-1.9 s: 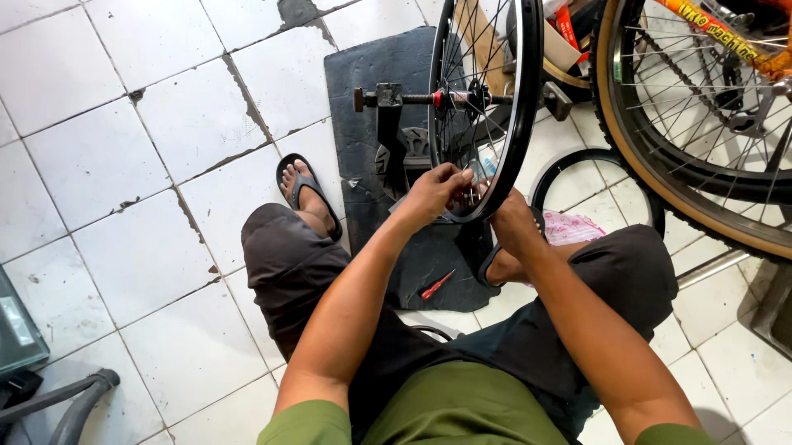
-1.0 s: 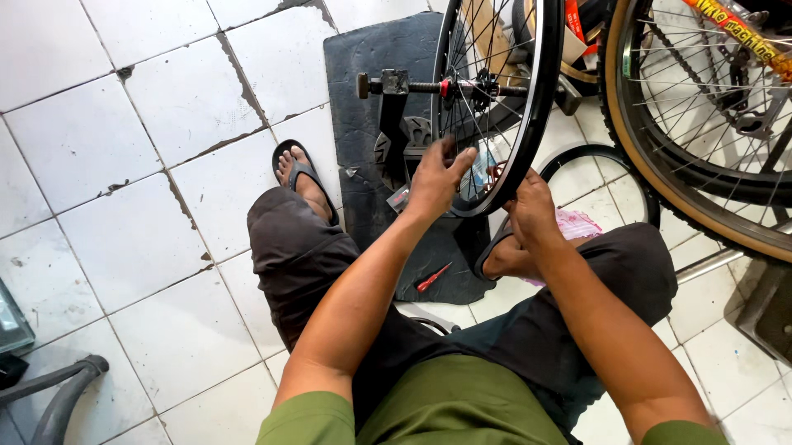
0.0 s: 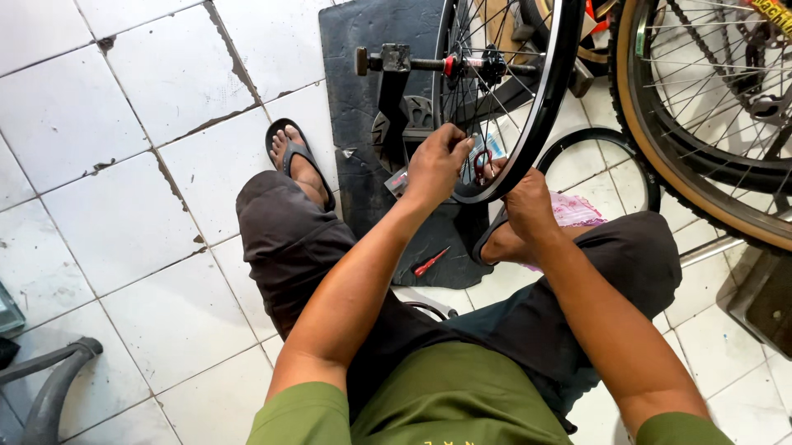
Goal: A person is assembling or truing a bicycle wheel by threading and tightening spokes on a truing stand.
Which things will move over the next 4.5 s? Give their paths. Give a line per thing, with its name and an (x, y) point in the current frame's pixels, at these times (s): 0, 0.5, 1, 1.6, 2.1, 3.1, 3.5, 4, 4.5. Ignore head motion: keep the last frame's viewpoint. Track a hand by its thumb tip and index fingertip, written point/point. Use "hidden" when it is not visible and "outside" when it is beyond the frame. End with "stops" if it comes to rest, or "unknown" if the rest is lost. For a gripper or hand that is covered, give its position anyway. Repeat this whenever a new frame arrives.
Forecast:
black spoked bicycle wheel: (502, 64) (504, 64) (502, 66) (487, 68) (485, 60) (496, 60) (482, 57) (518, 76) (501, 95)
small red spoke wrench: (483, 163) (471, 164) (469, 168) (466, 164) (462, 165) (565, 144) (514, 156) hidden hidden
left hand: (467, 138)/(465, 146) (468, 140)/(465, 137) (469, 148)/(463, 161) (469, 155)/(470, 159) (465, 144)/(460, 167) (462, 132)/(451, 119) (462, 153)/(456, 140) (501, 186)/(491, 174) (480, 207)/(469, 198)
right hand: (485, 166)/(488, 164) (473, 163)/(478, 168) (468, 169)/(474, 174) (480, 164)/(473, 168) (478, 154)/(467, 155) (568, 140)/(564, 125) (519, 153)/(509, 143) (493, 202)/(490, 199) (479, 216)/(476, 198)

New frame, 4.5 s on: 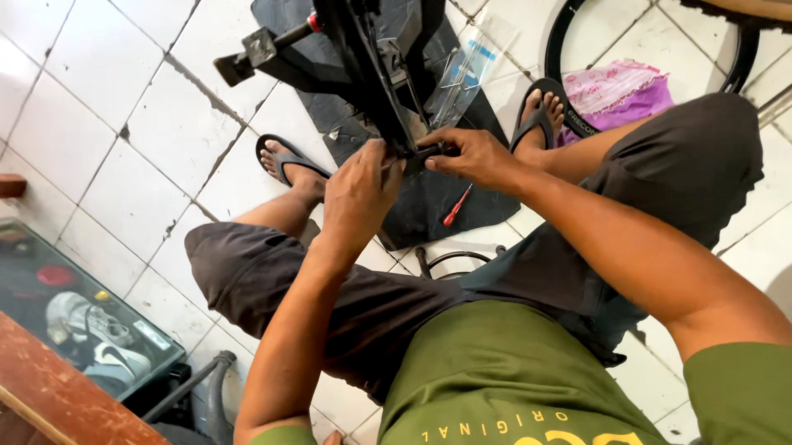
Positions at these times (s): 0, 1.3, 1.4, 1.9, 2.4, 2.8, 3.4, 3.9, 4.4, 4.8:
black spoked bicycle wheel: (359, 31) (352, 21) (353, 23) (353, 23) (353, 24) (345, 23) (351, 17) (345, 18) (346, 6) outside
left hand: (401, 161)/(386, 157) (399, 167)/(375, 176) (398, 161)/(372, 171) (398, 164)/(373, 173) (394, 161)/(374, 171) (399, 172)/(375, 177) (402, 165)/(375, 171) (400, 176)/(378, 172) (381, 146)/(367, 157) outside

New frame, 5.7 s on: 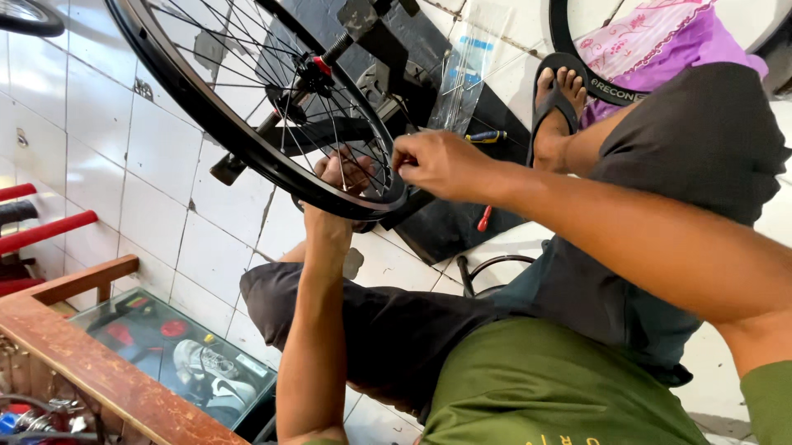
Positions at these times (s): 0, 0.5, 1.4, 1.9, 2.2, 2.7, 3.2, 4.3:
small red spoke wrench: hidden (361, 164) (378, 170) (377, 173) (381, 171) (380, 173) (373, 147) (380, 172)
left hand: (339, 159)/(347, 150) (358, 157)/(358, 153) (370, 166)/(380, 181) (373, 168)/(375, 180) (369, 165)/(368, 168) (380, 160)/(375, 179) (360, 153)/(362, 151) (372, 172)/(377, 174)
right hand: (399, 170)/(400, 171) (368, 167)/(358, 163) (381, 167)/(377, 163) (378, 168)/(392, 169) (380, 165)/(389, 168) (386, 171)/(382, 172) (381, 141)/(386, 146) (382, 173)/(383, 176)

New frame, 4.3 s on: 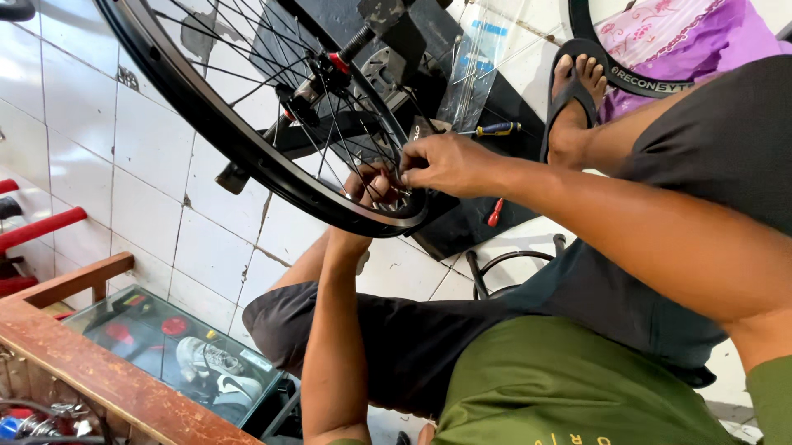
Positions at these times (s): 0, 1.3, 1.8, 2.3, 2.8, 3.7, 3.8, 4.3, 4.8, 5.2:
small red spoke wrench: (398, 173) (417, 130) (408, 138) (396, 158) (390, 166) (385, 165) (390, 169) (387, 162) (390, 158) (392, 168)
left hand: (391, 174)/(393, 175) (362, 159)/(358, 132) (383, 153)/(382, 162) (365, 158)/(367, 154) (391, 162)/(377, 150) (343, 161)/(366, 146) (398, 172)/(375, 140) (389, 171)/(364, 145) (382, 155)/(369, 136) (384, 161)/(361, 138)
right hand: (400, 175)/(401, 178) (418, 145)/(425, 138) (406, 154)/(398, 126) (400, 174)/(389, 146) (388, 181)/(384, 156) (382, 181)/(381, 157) (387, 182)/(375, 156) (383, 174)/(378, 158) (389, 174)/(389, 161) (386, 184)/(382, 152)

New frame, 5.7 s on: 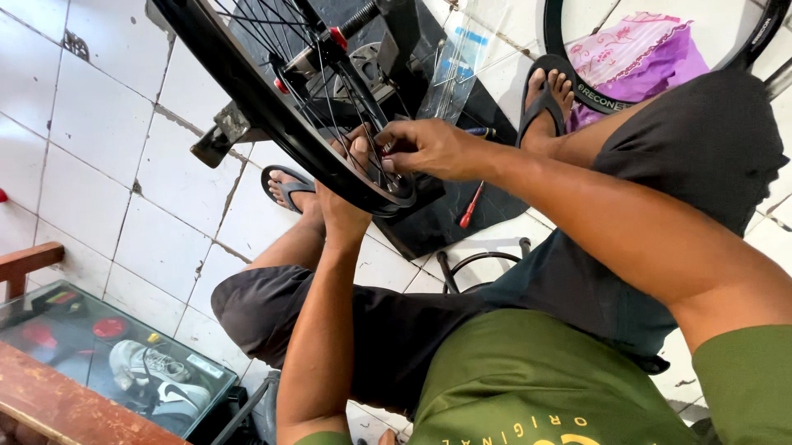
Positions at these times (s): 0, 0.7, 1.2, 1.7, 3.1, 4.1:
black spoked bicycle wheel: (297, 62) (304, 119) (317, 129) (326, 122) (316, 130) (322, 122)
left hand: (364, 139)/(365, 119) (412, 216)/(391, 194) (409, 217)/(386, 198) (406, 213)/(389, 192) (408, 215)/(388, 202) (403, 207)/(389, 195)
right hand: (382, 162)/(374, 147) (444, 167)/(452, 169) (436, 149)/(447, 165) (433, 168)/(446, 174) (427, 169)/(439, 176) (435, 160)/(441, 165)

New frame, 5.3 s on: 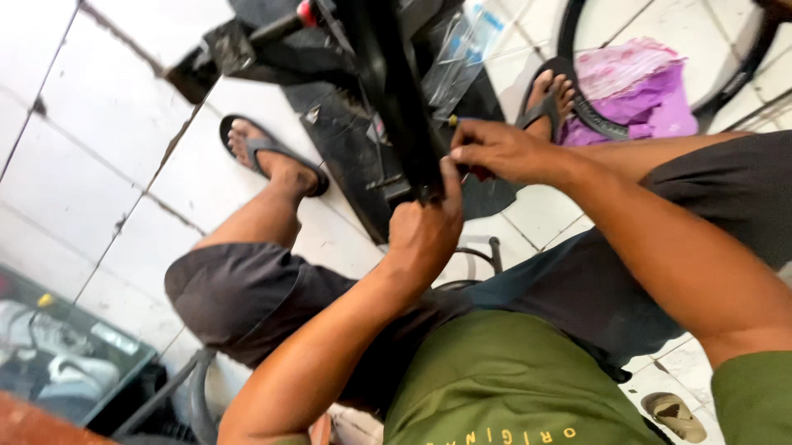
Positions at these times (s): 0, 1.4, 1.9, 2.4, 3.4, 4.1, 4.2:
black spoked bicycle wheel: (377, 31) outside stops
pink and purple cloth: (632, 91) (639, 96) (625, 112) (763, 153) (517, 267) (423, 132) (430, 132)
right hand: (450, 155)/(456, 157) (639, 139)/(659, 120) (665, 136)/(657, 148) (780, 161)/(779, 180) (453, 321)/(440, 308) (461, 133)/(474, 109) (471, 112)/(481, 91)

